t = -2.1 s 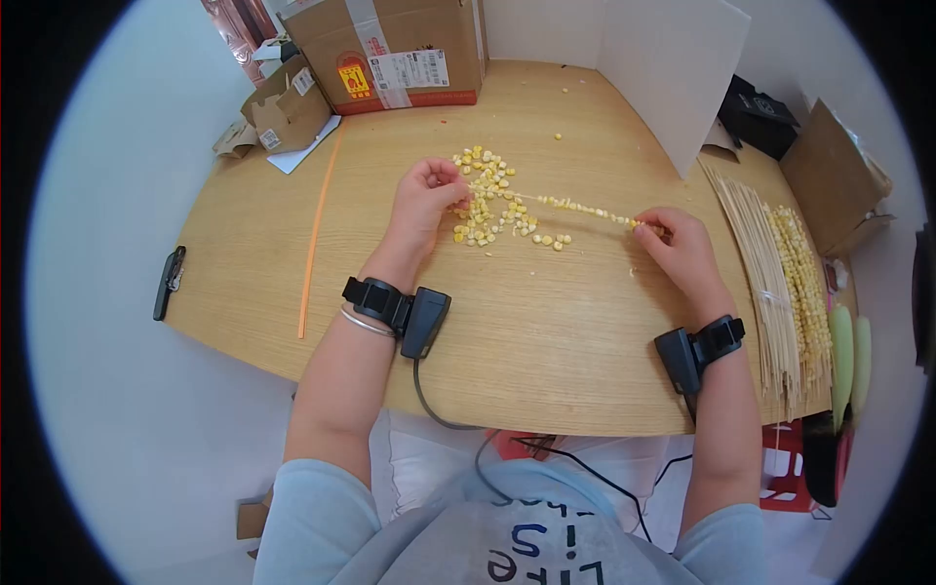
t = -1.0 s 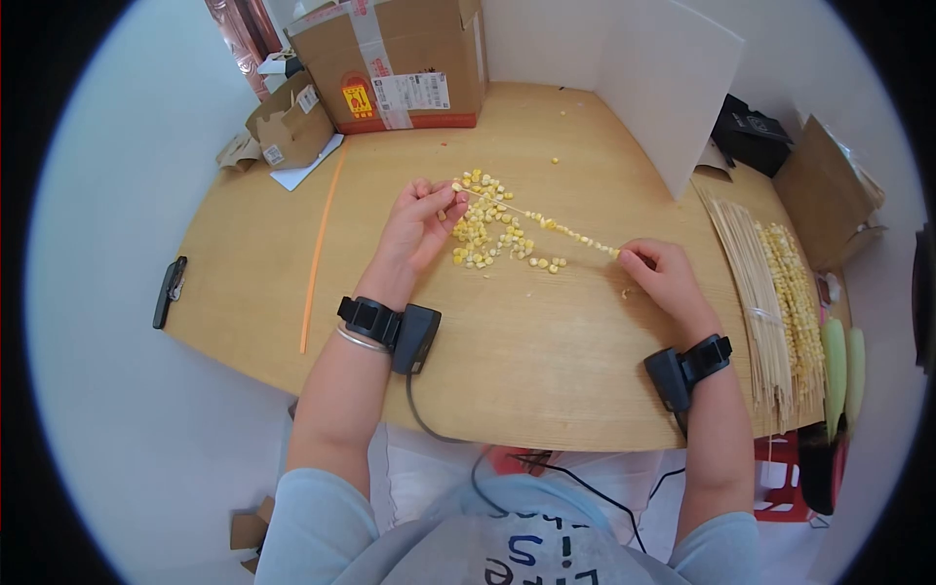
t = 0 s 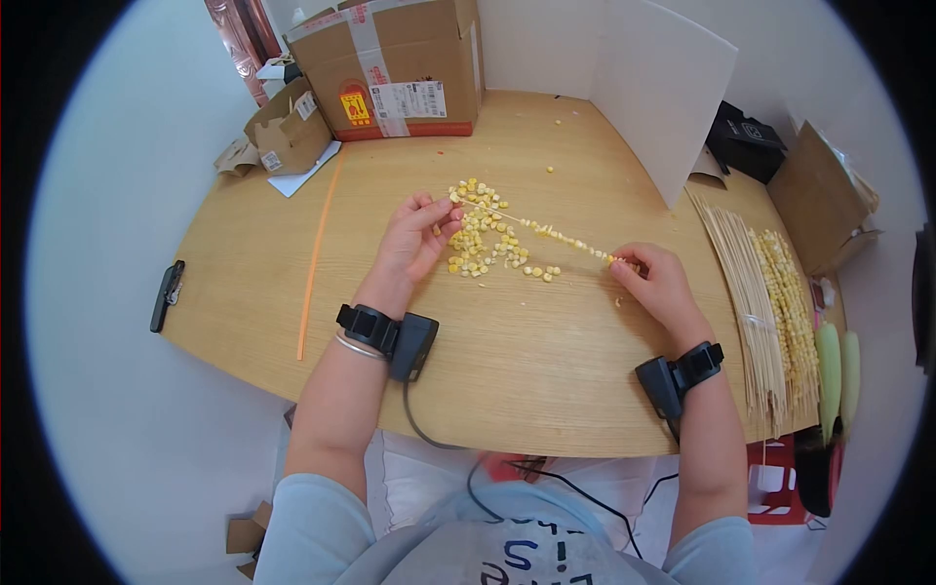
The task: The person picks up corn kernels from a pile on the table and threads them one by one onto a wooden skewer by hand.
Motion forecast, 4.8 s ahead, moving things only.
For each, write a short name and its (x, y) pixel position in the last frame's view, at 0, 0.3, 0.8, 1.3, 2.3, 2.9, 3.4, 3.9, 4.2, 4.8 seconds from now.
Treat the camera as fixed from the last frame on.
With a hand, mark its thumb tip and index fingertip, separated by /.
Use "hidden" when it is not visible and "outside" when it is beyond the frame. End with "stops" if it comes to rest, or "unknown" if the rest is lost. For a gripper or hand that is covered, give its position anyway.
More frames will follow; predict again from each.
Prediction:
wooden skewer threaded with corn kernels: (543, 230) (540, 230) (538, 233) (535, 237) hidden (532, 230) (564, 210) stops
left hand: (444, 202)/(429, 203) (444, 201)/(429, 205) (445, 204)/(422, 204) (444, 206)/(420, 206) (469, 212)/(449, 214) (485, 220)/(470, 214) (462, 228)/(457, 202) (464, 221)/(454, 200) (463, 213)/(458, 196) (470, 241)/(482, 220)

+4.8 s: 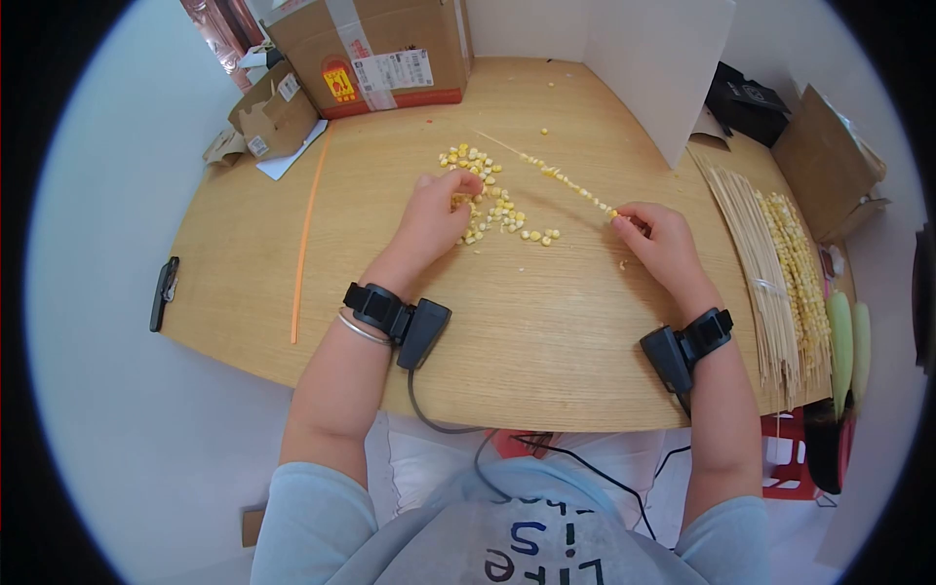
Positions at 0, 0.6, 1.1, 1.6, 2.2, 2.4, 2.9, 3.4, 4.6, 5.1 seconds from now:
wooden skewer threaded with corn kernels: (557, 175) (551, 180) (546, 184) (534, 205) (534, 203) (534, 202) (540, 198) (554, 180) stops
left hand: (462, 208)/(474, 186) (473, 207)/(480, 187) (441, 179)/(436, 163) (435, 177)/(425, 160) (434, 175)/(424, 160) (433, 174)/(424, 162) (432, 172)/(422, 160) (470, 188)/(466, 170) (493, 222)/(498, 204) (504, 239)/(498, 231)

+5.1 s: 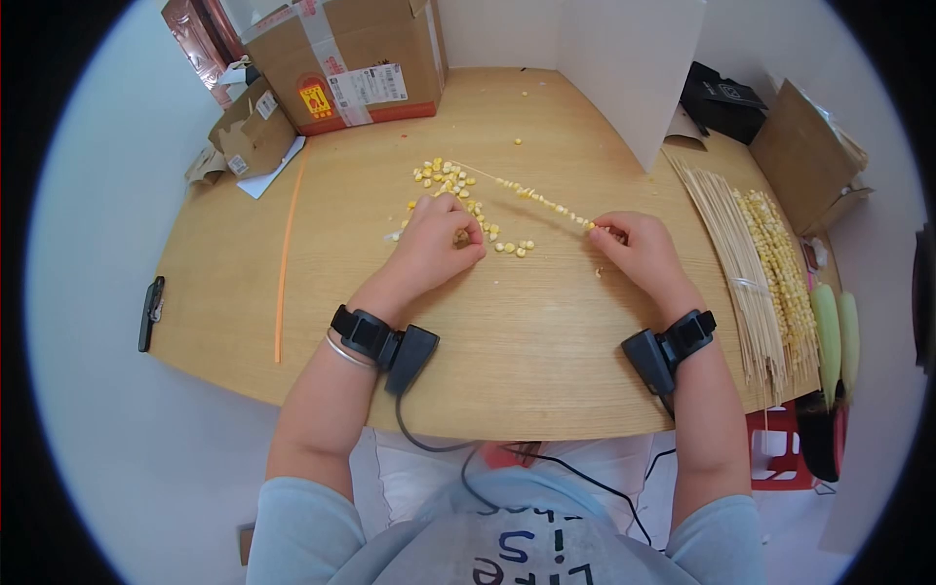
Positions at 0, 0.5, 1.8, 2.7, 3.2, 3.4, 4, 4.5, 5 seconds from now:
wooden skewer threaded with corn kernels: (529, 193) (526, 194) (513, 209) stops
left hand: (479, 252)/(473, 244) (447, 203)/(440, 196) (415, 193)/(415, 182) (414, 189)/(413, 181) (417, 192)/(416, 184) (414, 192)/(417, 182) (409, 189)/(411, 181) (414, 194)/(395, 182) (419, 197)/(403, 182)

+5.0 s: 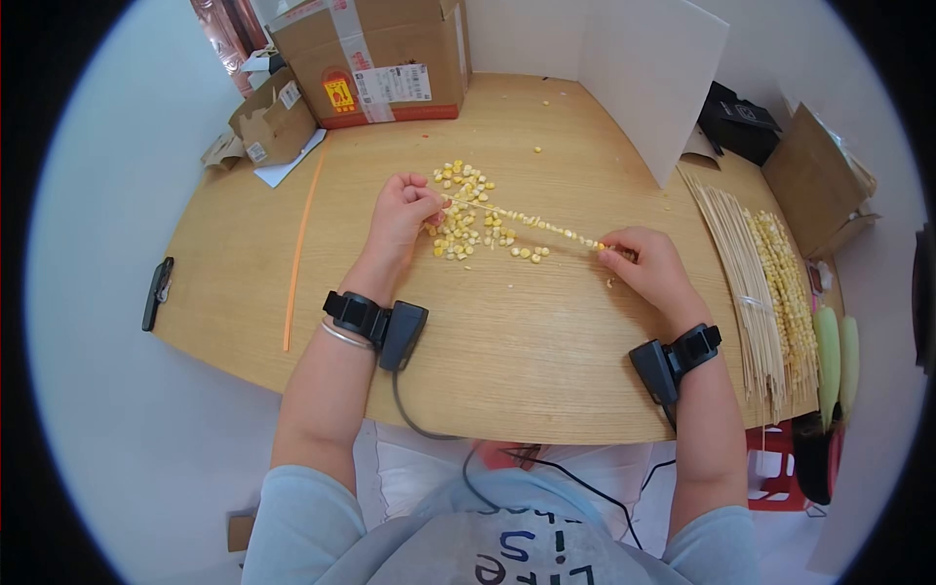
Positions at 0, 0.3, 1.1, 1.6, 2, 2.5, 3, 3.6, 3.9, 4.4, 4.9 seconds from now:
wooden skewer threaded with corn kernels: (534, 221) (530, 217) (544, 202) (549, 199) (546, 201) (532, 219) stops
left hand: (439, 197)/(424, 182) (433, 191)/(416, 179) (431, 191)/(410, 179) (469, 237)/(476, 215) (461, 224)/(464, 203) (437, 195)/(422, 183) (436, 192)/(422, 179) (441, 193)/(424, 177) (445, 210)/(436, 177) (422, 189)/(409, 174) unknown

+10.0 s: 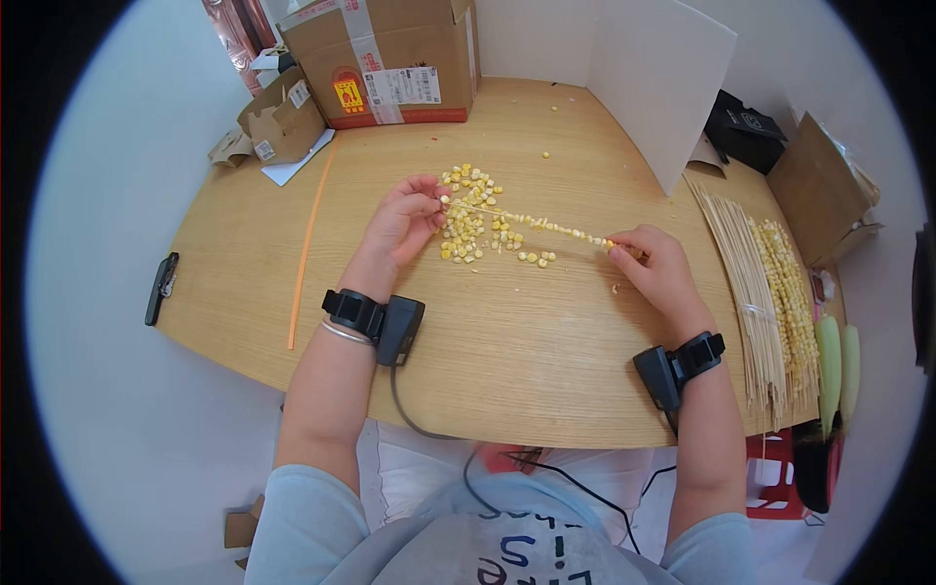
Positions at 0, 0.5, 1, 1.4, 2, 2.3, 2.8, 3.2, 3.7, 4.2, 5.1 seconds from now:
wooden skewer threaded with corn kernels: (540, 222) (539, 225) (539, 224) (540, 223) (542, 220) (561, 201) (559, 204) (556, 203) (549, 212) (541, 220) (541, 218)
left hand: (436, 202)/(435, 179) (443, 203)/(441, 184) (445, 204)/(446, 183) (438, 199)/(432, 180) (439, 198)/(436, 182) (455, 214)/(447, 201) (462, 249)/(469, 239) (460, 249)/(461, 243) (440, 197)/(434, 195) (450, 202)/(452, 181) (439, 194)/(445, 186)

